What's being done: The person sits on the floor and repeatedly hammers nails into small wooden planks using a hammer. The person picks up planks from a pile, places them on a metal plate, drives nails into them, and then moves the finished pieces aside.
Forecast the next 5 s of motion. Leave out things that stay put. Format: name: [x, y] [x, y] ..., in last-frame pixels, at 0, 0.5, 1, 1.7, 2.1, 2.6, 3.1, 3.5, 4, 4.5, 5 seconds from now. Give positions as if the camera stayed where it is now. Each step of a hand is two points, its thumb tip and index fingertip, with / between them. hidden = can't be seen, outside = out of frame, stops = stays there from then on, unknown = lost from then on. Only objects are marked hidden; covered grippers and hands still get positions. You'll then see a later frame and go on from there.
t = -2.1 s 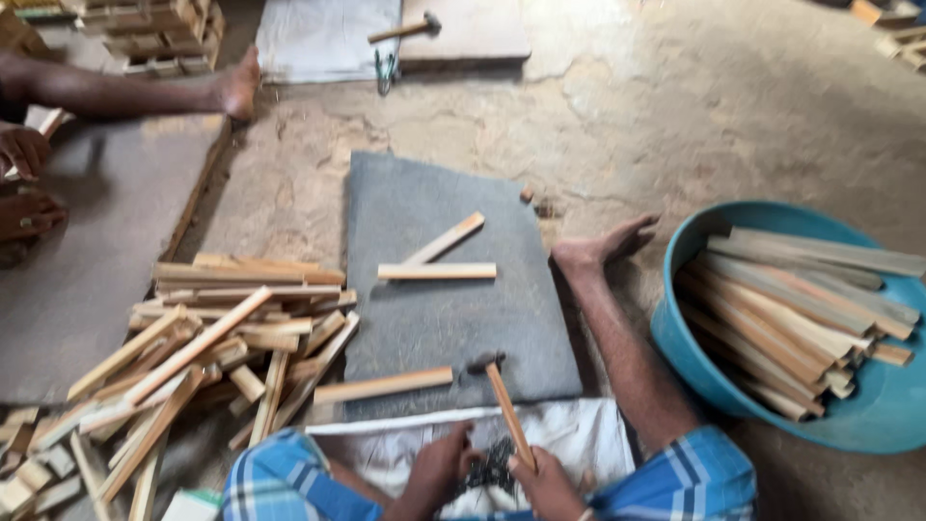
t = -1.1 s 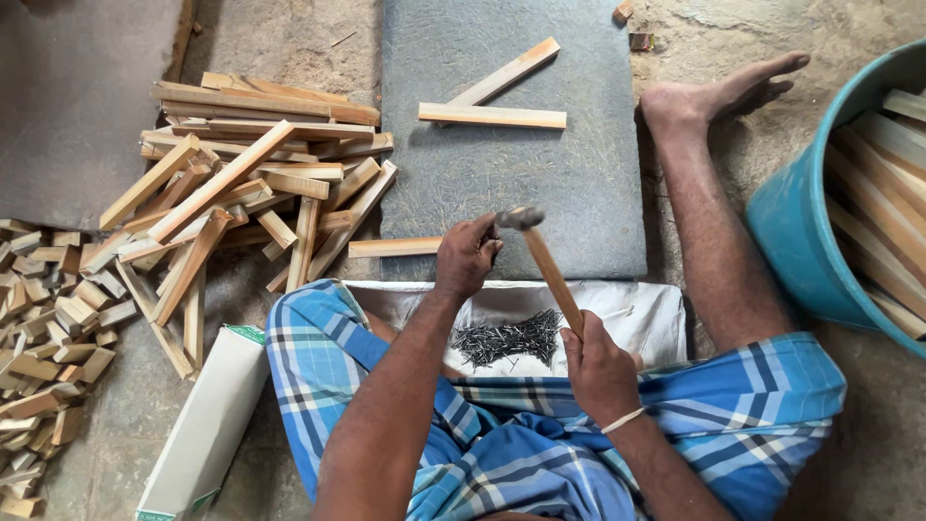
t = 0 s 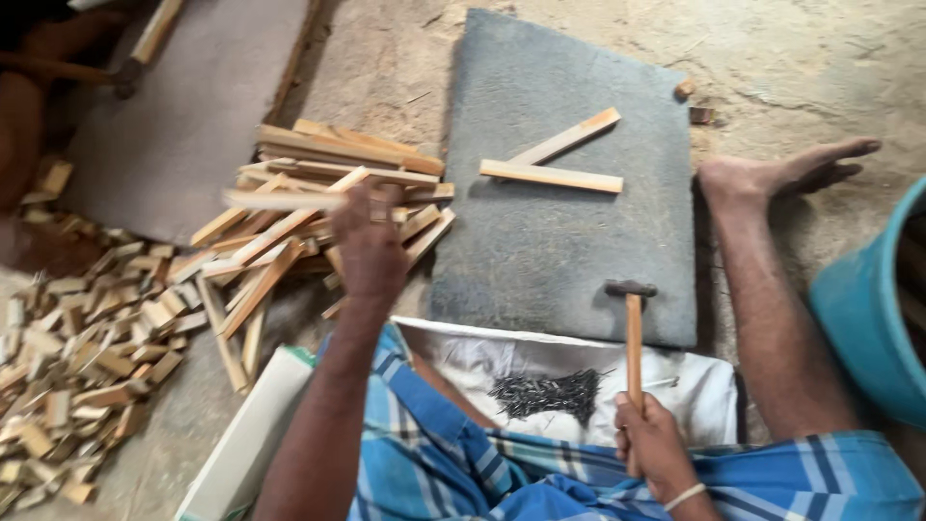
hammer with wooden handle: [634, 347] [627, 347] [626, 337] [589, 342] [600, 340] [605, 338] [579, 334] [585, 335] [615, 343] [591, 354] [599, 338]
orange-tan wooden plank: [301, 201] [233, 147] [233, 147] [233, 147] [233, 147] [233, 147] [233, 147] [233, 147] [233, 147] hidden hidden
pale wooden plank with orange edge: [551, 177] [558, 168] [528, 242] [470, 285] [470, 285] [466, 282] [463, 286] [469, 286] [464, 265] [465, 298] [465, 298]
left hand: [405, 232]/[411, 203] [525, 179]/[531, 153] [482, 263]/[485, 260] [552, 396]/[557, 391] [539, 353]/[545, 332] [531, 278]/[535, 254] [529, 283]/[534, 262] [522, 278]/[520, 248] [453, 226]/[436, 207] [532, 375]/[535, 355] [532, 378]/[554, 359]
right hand: [621, 399]/[619, 412] [605, 391]/[603, 400] [617, 385]/[604, 382] [588, 394]/[584, 400] [592, 394]/[591, 401] [594, 394]/[593, 398] [594, 390]/[613, 388] [603, 395]/[619, 383] [606, 396]/[606, 410] [591, 412]/[591, 421] [591, 393]/[589, 394]

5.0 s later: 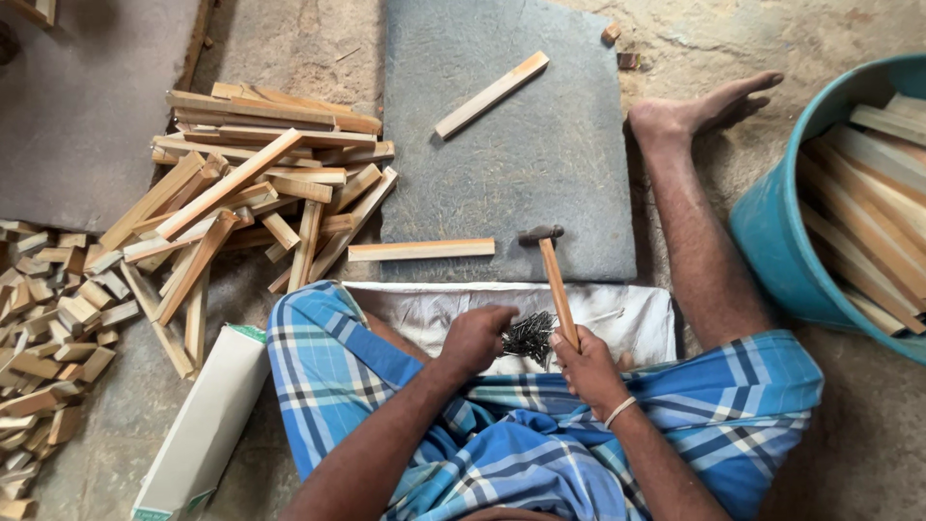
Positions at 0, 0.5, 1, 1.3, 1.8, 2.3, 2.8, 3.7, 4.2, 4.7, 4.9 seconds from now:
hammer with wooden handle: [557, 287] [560, 290] [558, 289] [556, 276] [600, 275] [584, 276] [581, 281] [582, 283] [560, 296] [571, 295] [572, 295]
pale wooden plank with orange edge: [421, 250] [421, 250] [419, 249] [417, 249] [420, 248] [404, 242] [187, 114] [182, 153] stops
whitish and orange wooden plank: [492, 94] [492, 94] [492, 94] [492, 94] [492, 94] [492, 94] [492, 94] [454, 245] [432, 250] stops
left hand: [498, 330]/[517, 310] [477, 241]/[482, 230] [484, 242]/[489, 226] [486, 243]/[490, 233] [475, 243]/[475, 212] [475, 254]/[490, 233] [423, 152]/[402, 117] [399, 252]/[400, 225] [514, 342]/[519, 339] [475, 253]/[479, 247] [477, 250]/[481, 237]
right hand: [553, 338]/[552, 340] [554, 341]/[551, 344] [553, 341]/[553, 347] [563, 337]/[573, 330] [588, 344]/[601, 329] [586, 337]/[591, 346] [566, 331]/[565, 337] [572, 326]/[571, 344] [556, 335]/[556, 349] stops

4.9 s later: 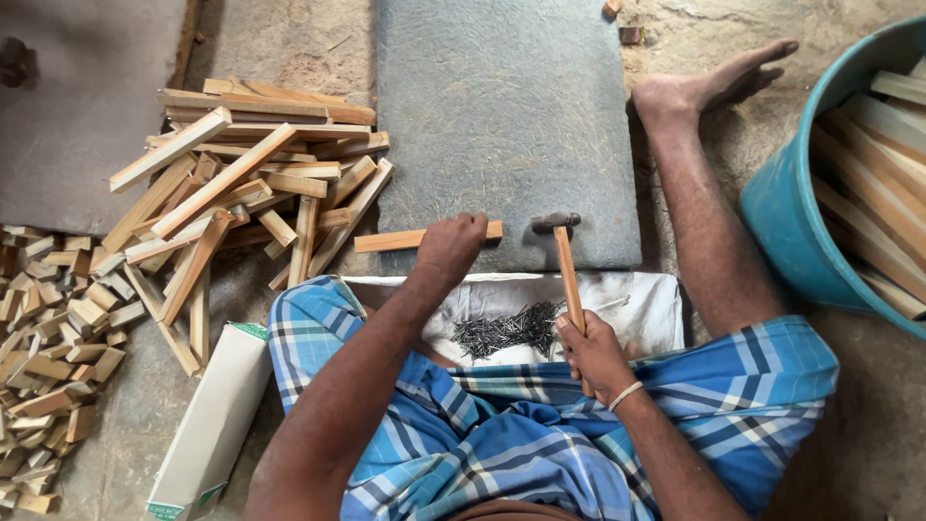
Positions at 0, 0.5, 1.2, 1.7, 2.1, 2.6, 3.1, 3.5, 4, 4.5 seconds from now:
hammer with wooden handle: [569, 278] [560, 260] [626, 294] [581, 267] [572, 261] [543, 276] [553, 270] [555, 270] [542, 265] [567, 278]
whitish and orange wooden plank: [420, 237] [414, 235] [422, 235] [448, 160] [449, 228] [415, 243] stops
left hand: [472, 234]/[476, 221] [491, 227]/[487, 203] [477, 227]/[476, 193] [450, 177]/[439, 159] [413, 247]/[399, 223] [514, 336]/[517, 327] [486, 283]/[485, 261] [481, 234]/[482, 212] [479, 236]/[479, 213] [472, 232]/[469, 201]
right hand: [558, 321]/[558, 328] [563, 316]/[570, 316] [582, 322]/[598, 303] [579, 317]/[580, 334] [574, 309]/[574, 326] [551, 320]/[552, 335] [551, 318]/[557, 331] [553, 320]/[558, 332] [556, 325]/[571, 318] [565, 327]/[577, 311]

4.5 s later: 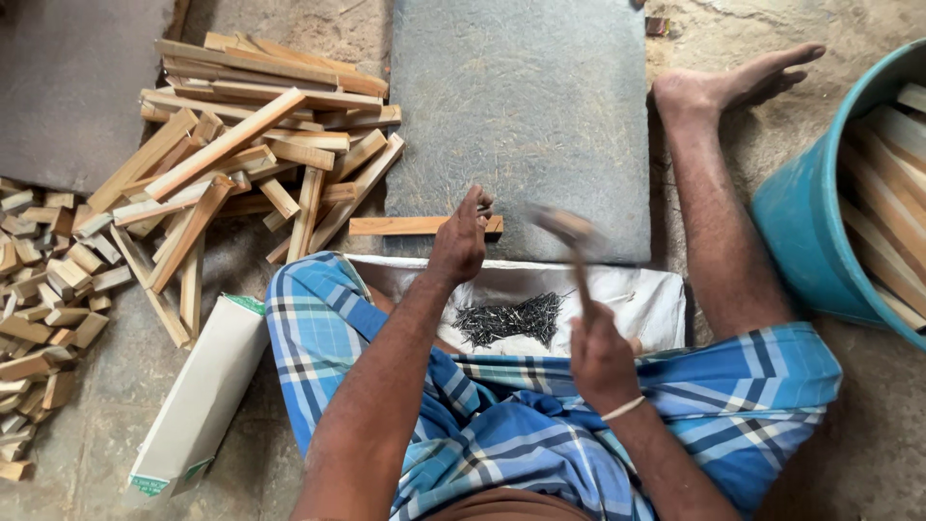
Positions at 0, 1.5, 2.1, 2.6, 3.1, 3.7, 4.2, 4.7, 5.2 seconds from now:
hammer with wooden handle: [579, 272] [598, 310] [598, 310] [598, 310] [601, 279] [602, 269] [591, 281] [586, 278] [580, 268]
whitish and orange wooden plank: [422, 226] [99, 42] stops
bunch of wooden planks: hidden [925, 198] [899, 237] [466, 146] [494, 117] stops
pinkish-orange wooden plank: hidden hidden hidden hidden [470, 158] [500, 173] [442, 224] stops
left hand: [481, 219]/[481, 187] [412, 288]/[415, 248] [445, 315]/[444, 277] [481, 301]/[487, 278] [498, 196]/[501, 165] [461, 202]/[466, 201] [530, 319]/[540, 297] [527, 315]/[538, 305] [499, 239]/[507, 221]
right hand: [573, 321]/[586, 306] [885, 272]/outside [887, 331]/outside [523, 196]/[512, 134] [602, 331]/[620, 306] [584, 317]/[588, 304] [578, 325]/[574, 321] [576, 326]/[573, 330] [572, 315]/[571, 325]

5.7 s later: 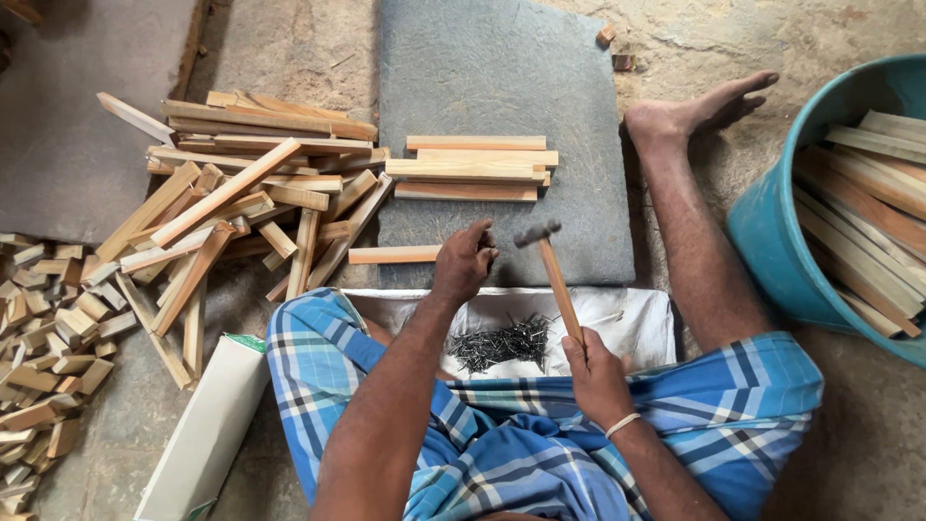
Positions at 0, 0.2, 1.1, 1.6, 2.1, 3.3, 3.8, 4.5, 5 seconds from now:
hammer with wooden handle: [558, 284] [544, 278] [565, 287] [565, 286] [552, 291] [545, 279] [579, 307] [583, 286] [583, 282]
pinkish-orange wooden plank: [417, 255] [414, 253] [414, 241] [448, 248] [417, 252] [409, 252] [414, 253] [234, 158] [175, 147]
pale yellow wooden plank: [460, 169] [460, 169] [460, 169] [460, 169] [460, 169] [460, 169] [460, 169] [460, 169] [490, 163]
left hand: [495, 249]/[490, 223] [495, 251]/[488, 225] [478, 218]/[479, 207] [417, 263]/[399, 246] [505, 340]/[514, 330] [481, 246]/[481, 233] [470, 245]/[468, 213] [364, 196]/[363, 169] [458, 180]/[460, 180]
right hand: [564, 336]/[567, 339] [561, 336]/[575, 320] [572, 335]/[574, 345] [568, 335]/[568, 352] [556, 337]/[556, 353] [559, 342]/[572, 329] [569, 347]/[582, 334] [572, 339]/[573, 351] [566, 334]/[567, 340]

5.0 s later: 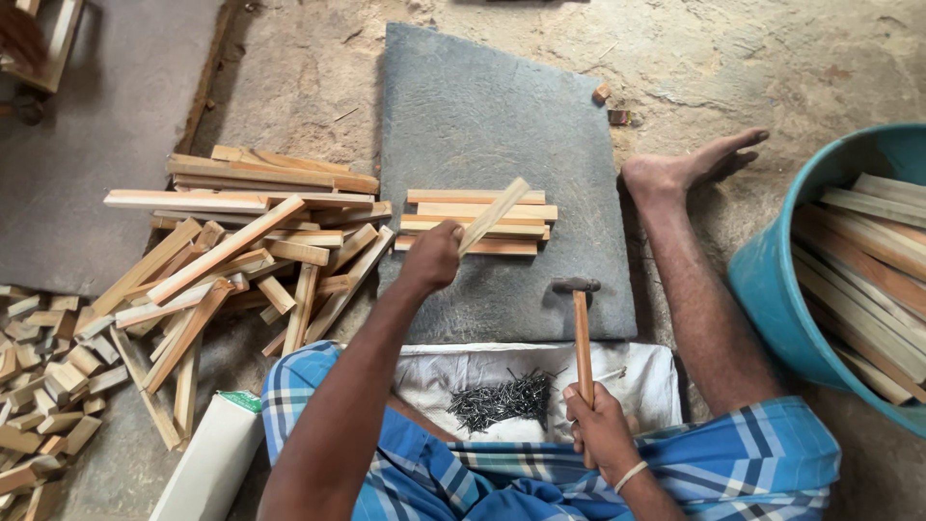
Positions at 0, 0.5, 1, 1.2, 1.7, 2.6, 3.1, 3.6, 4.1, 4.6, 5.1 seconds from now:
hammer with wooden handle: [583, 342] [585, 351] [547, 352] [558, 347] [556, 349] [615, 366] [570, 346] [564, 341] [549, 350] stops
pale yellow wooden plank: [489, 219] [444, 310] [417, 307] [417, 307] [415, 308] [416, 306] [418, 302] [445, 302] [409, 308] stops
left hand: [457, 233]/[459, 232] [436, 318]/[442, 311] [516, 407]/[522, 398] [516, 391]/[512, 385] [483, 291]/[488, 277] [474, 294]/[473, 266] [470, 272]/[475, 256] [420, 321]/[407, 304] [511, 407]/[513, 397] [494, 369]/[499, 365] [468, 304]/[472, 288]
right hand: [566, 389]/[568, 395] [574, 396]/[574, 410] [550, 401]/[550, 411] [553, 398]/[552, 407] [556, 398]/[553, 409] [578, 408]/[592, 389] [566, 396]/[569, 405] [562, 392]/[565, 408] [556, 402]/[555, 412] stops

